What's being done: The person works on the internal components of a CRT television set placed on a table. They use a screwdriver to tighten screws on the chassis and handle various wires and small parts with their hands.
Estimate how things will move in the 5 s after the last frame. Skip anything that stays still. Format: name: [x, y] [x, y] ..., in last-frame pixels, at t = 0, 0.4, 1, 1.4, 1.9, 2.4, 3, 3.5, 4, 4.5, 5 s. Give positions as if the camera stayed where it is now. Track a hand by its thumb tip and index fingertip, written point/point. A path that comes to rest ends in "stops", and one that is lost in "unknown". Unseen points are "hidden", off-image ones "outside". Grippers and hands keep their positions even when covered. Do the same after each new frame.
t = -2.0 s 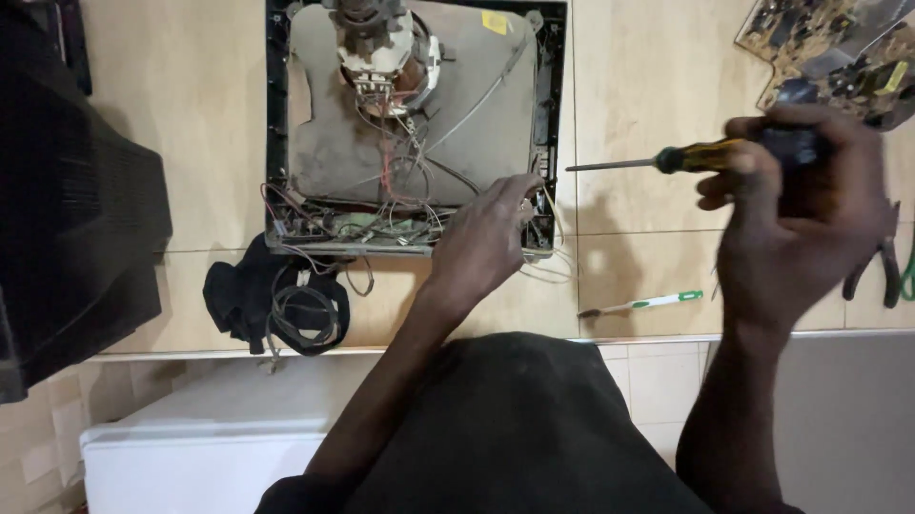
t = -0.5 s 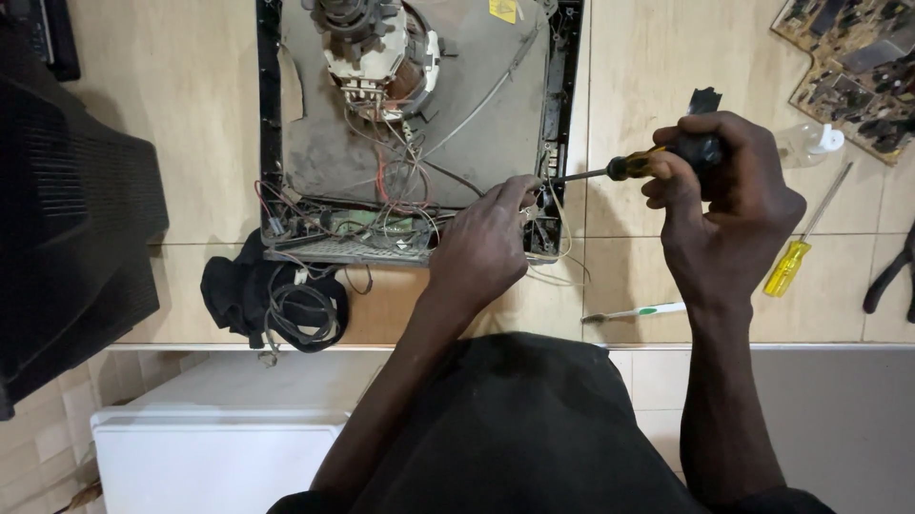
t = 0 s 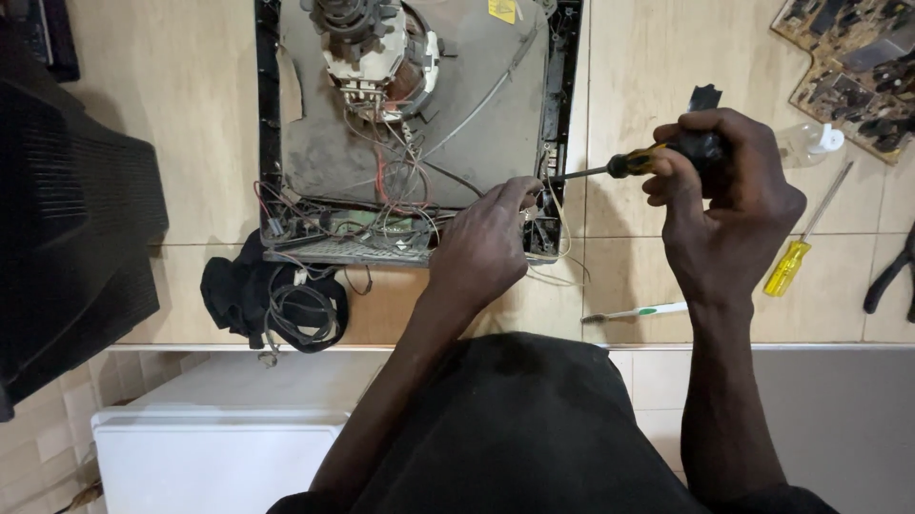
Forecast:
black and amber handled screwdriver: [640, 163] [630, 166] [593, 155] [565, 170] [591, 160] [600, 171] [598, 184] [593, 178] [591, 175] [594, 176] [606, 164]
left hand: [510, 218]/[538, 186] [508, 225]/[540, 189] [546, 195]/[547, 139] [575, 181]/[590, 158] [587, 160]/[573, 147] [606, 201]/[573, 151] [594, 190]/[587, 162] [581, 202]/[578, 153] [584, 188]/[586, 127] [594, 192]/[573, 164] [589, 182]/[580, 149]
right hand: [669, 136]/[689, 121] [627, 164]/[645, 128] [609, 163]/[584, 134] [620, 180]/[547, 150] [558, 172]/[591, 146] [649, 142]/[607, 130] [576, 229]/[585, 127] [561, 227]/[586, 145] [545, 211]/[590, 137] [551, 190]/[574, 169] [572, 176]/[581, 150]

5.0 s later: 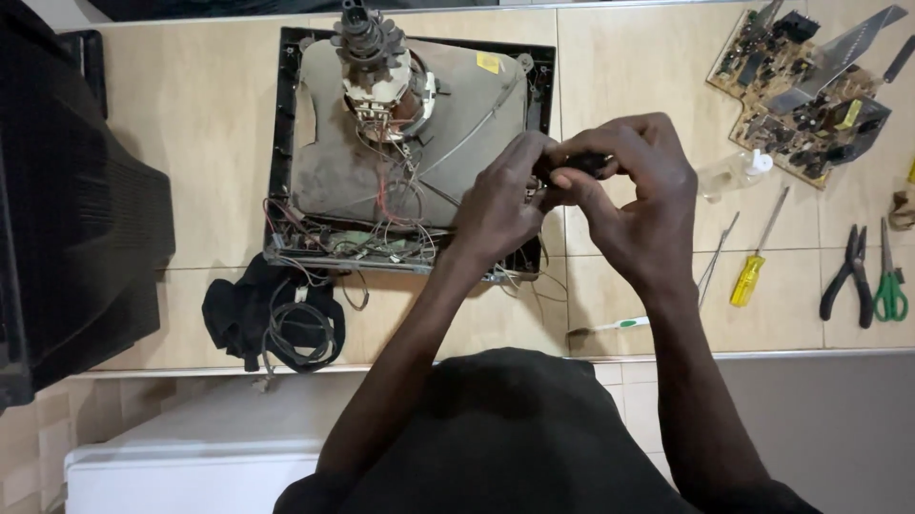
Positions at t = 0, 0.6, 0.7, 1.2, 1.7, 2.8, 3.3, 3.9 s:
black and amber handled screwdriver: [578, 166] [574, 164] [586, 168] [594, 180] [608, 182] [866, 287] [834, 267] [616, 154]
left hand: [566, 188]/[557, 160] [553, 194]/[567, 149] [550, 188]/[576, 162] [543, 196]/[557, 163] [511, 184]/[540, 154] [603, 274]/[631, 258] [613, 286]/[623, 262] [503, 229]/[509, 208]
right hand: [551, 167]/[557, 148] [572, 179]/[606, 144] [593, 186]/[597, 143] [563, 181]/[573, 159] [605, 173]/[615, 151] outside [895, 271]/[911, 262] [615, 136]/[635, 118]

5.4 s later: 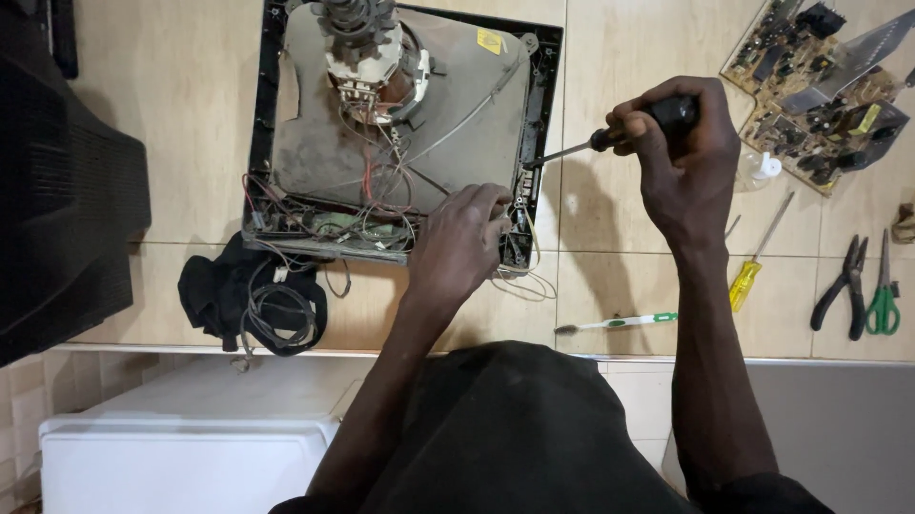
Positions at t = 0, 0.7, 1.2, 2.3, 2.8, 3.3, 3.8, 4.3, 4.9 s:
black and amber handled screwdriver: [618, 136] [590, 134] [544, 145] [534, 125] [563, 128] stops
left hand: [506, 224]/[507, 203] [504, 222]/[508, 202] [506, 224]/[506, 192] [520, 150]/[550, 145] [577, 173]/[559, 125] [579, 159]/[562, 116] [558, 158]/[565, 126] [531, 157]/[571, 118] [548, 154]/[552, 124]
right hand: [633, 108]/[653, 98] [570, 121]/[600, 95] [613, 163]/[565, 163] [561, 132]/[513, 108] [539, 127]/[573, 93] [529, 143]/[563, 115] [617, 148]/[577, 98] [603, 160]/[570, 82] [530, 157]/[574, 71]

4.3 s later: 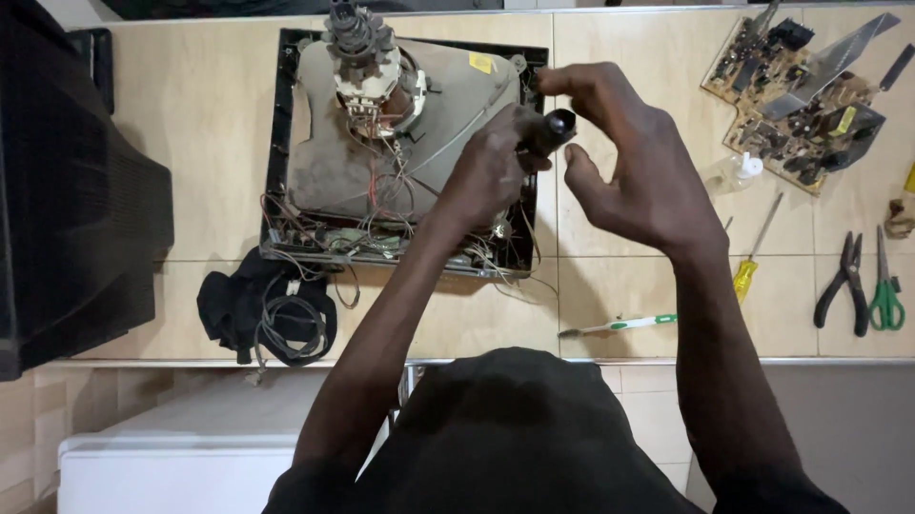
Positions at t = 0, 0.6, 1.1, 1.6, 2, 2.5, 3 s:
black and amber handled screwdriver: [549, 133] [547, 132] [546, 130] [542, 129] [536, 129] [562, 122] [581, 126]
left hand: [524, 164]/[558, 127] [539, 160]/[540, 132] [552, 147]/[533, 131] [532, 172]/[540, 121] [525, 164]/[534, 110] [518, 161]/[547, 131] [517, 153]/[534, 112]
right hand: [581, 152]/[545, 85] [518, 156]/[551, 77] [518, 153]/[542, 83] [505, 143]/[537, 103] [501, 149]/[512, 103] [539, 121]/[557, 66] [568, 115]/[592, 73]

